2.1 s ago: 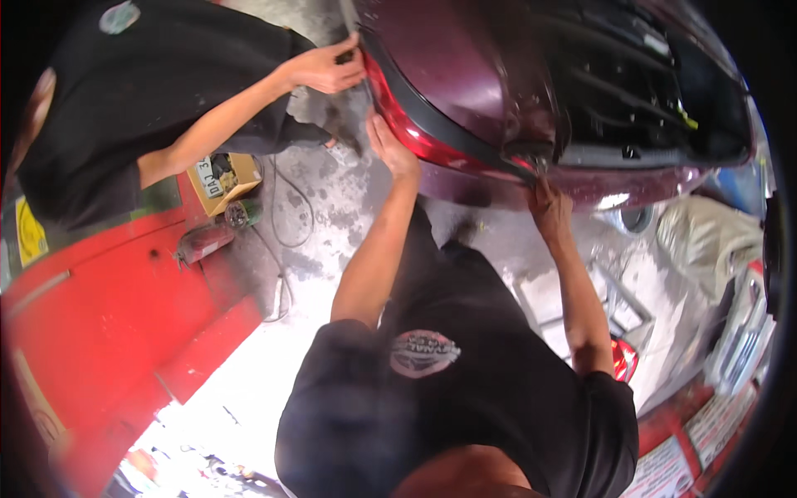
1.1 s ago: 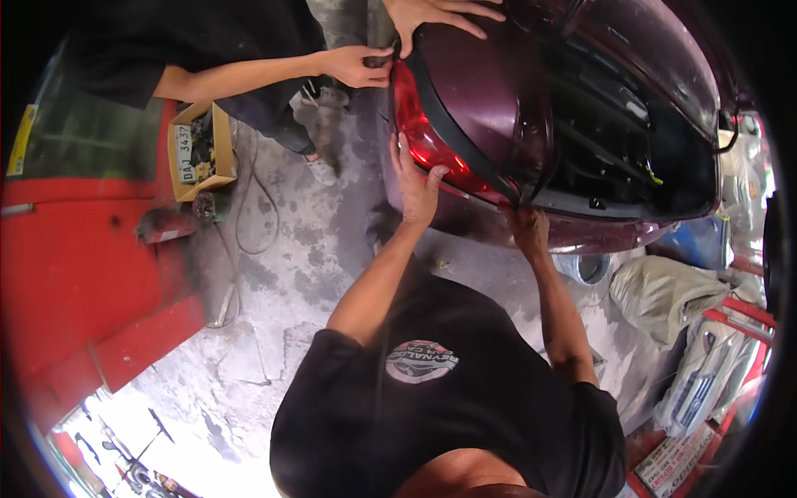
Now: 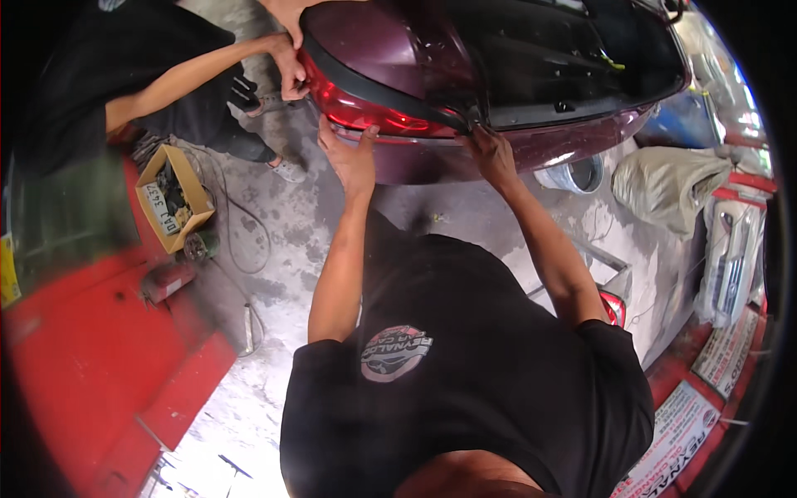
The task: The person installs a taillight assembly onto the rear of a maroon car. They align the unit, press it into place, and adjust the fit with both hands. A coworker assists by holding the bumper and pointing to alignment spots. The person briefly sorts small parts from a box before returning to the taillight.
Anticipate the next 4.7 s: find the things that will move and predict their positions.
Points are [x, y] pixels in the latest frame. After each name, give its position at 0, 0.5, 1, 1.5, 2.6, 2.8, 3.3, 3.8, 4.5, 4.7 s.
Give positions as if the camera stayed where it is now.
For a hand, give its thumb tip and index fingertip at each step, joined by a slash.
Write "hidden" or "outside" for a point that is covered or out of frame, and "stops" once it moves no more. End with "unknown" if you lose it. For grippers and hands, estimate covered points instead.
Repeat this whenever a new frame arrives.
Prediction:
red taillight assembly with black trim: [370, 112] [370, 111] [358, 108] [360, 111] [360, 111] [379, 112] [386, 117] [401, 122] [413, 130] [413, 130]
left hand: [377, 127]/[322, 117] [386, 125]/[322, 119] [312, 82]/[298, 73] [288, 38]/[284, 29] [286, 37]/[282, 31] [352, 81]/[316, 51] [379, 121]/[331, 75] [384, 111]/[323, 68] [343, 134]/[305, 111] [341, 173]/[326, 161]
right hand: [458, 138]/[463, 123] [468, 108]/[482, 92] [467, 104]/[473, 88] [465, 105]/[477, 86] [460, 105]/[473, 87] [457, 108]/[475, 90] [456, 118]/[471, 97] [440, 139]/[464, 119] [457, 324]/[465, 321] [481, 353]/[482, 351]

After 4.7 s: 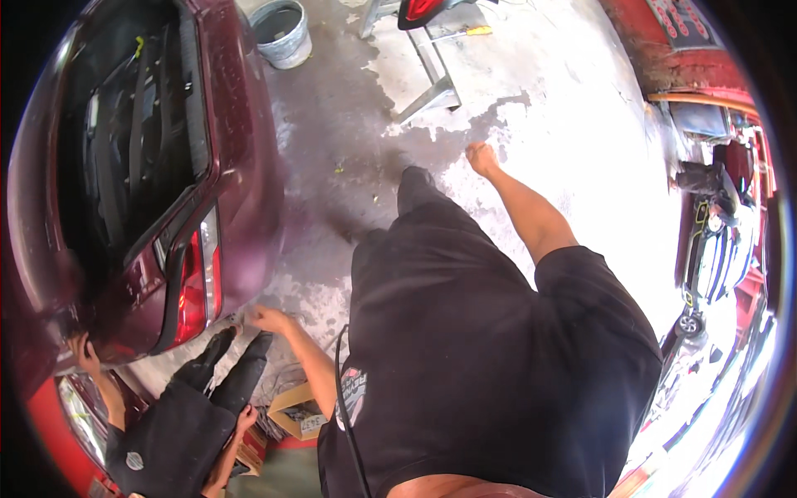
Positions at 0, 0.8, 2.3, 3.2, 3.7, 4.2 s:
long screwdriver with orange handle: [461, 34] [445, 50] [449, 53] [287, 244] [343, 151] [351, 151]
small dark screws: hidden hidden hidden [336, 219] [351, 318] [336, 325]
left hand: [254, 302]/[249, 309] [438, 73]/[433, 73] outside [322, 222]/[316, 207] [354, 325]/[345, 322] [344, 332]/[323, 332]
right hand: [465, 151]/[466, 148] [478, 47]/[470, 42] [475, 54]/[471, 50] [332, 216]/[324, 213] [386, 152]/[387, 150] [392, 148]/[395, 147]

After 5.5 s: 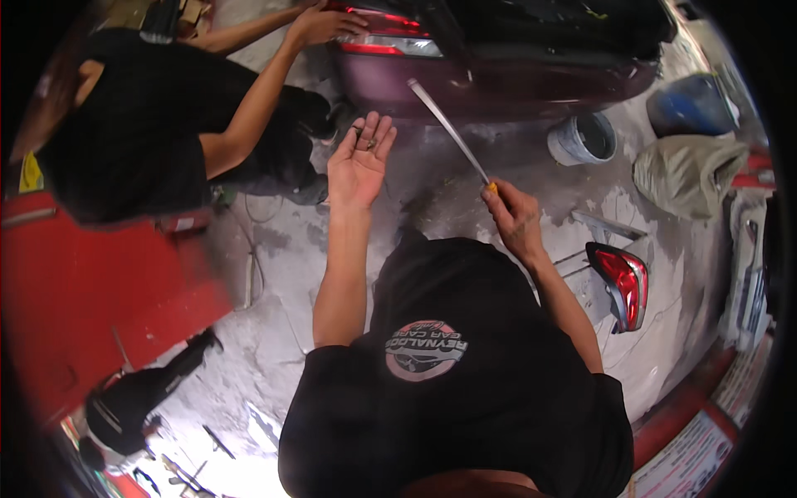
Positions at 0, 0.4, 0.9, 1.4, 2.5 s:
long screwdriver with orange handle: [458, 141] [475, 113] [477, 165] [436, 181] [430, 189]
small dark screws: [366, 139] [392, 121] hidden hidden hidden
left hand: [352, 129]/[362, 122] [381, 111]/[389, 106] [257, 207]/[262, 208] [219, 224]/[224, 220] [219, 226]/[221, 222]
right hand: [489, 192]/[486, 181] [498, 168]/[491, 153] [499, 205]/[495, 194] [474, 213]/[468, 202] [470, 220]/[463, 209]

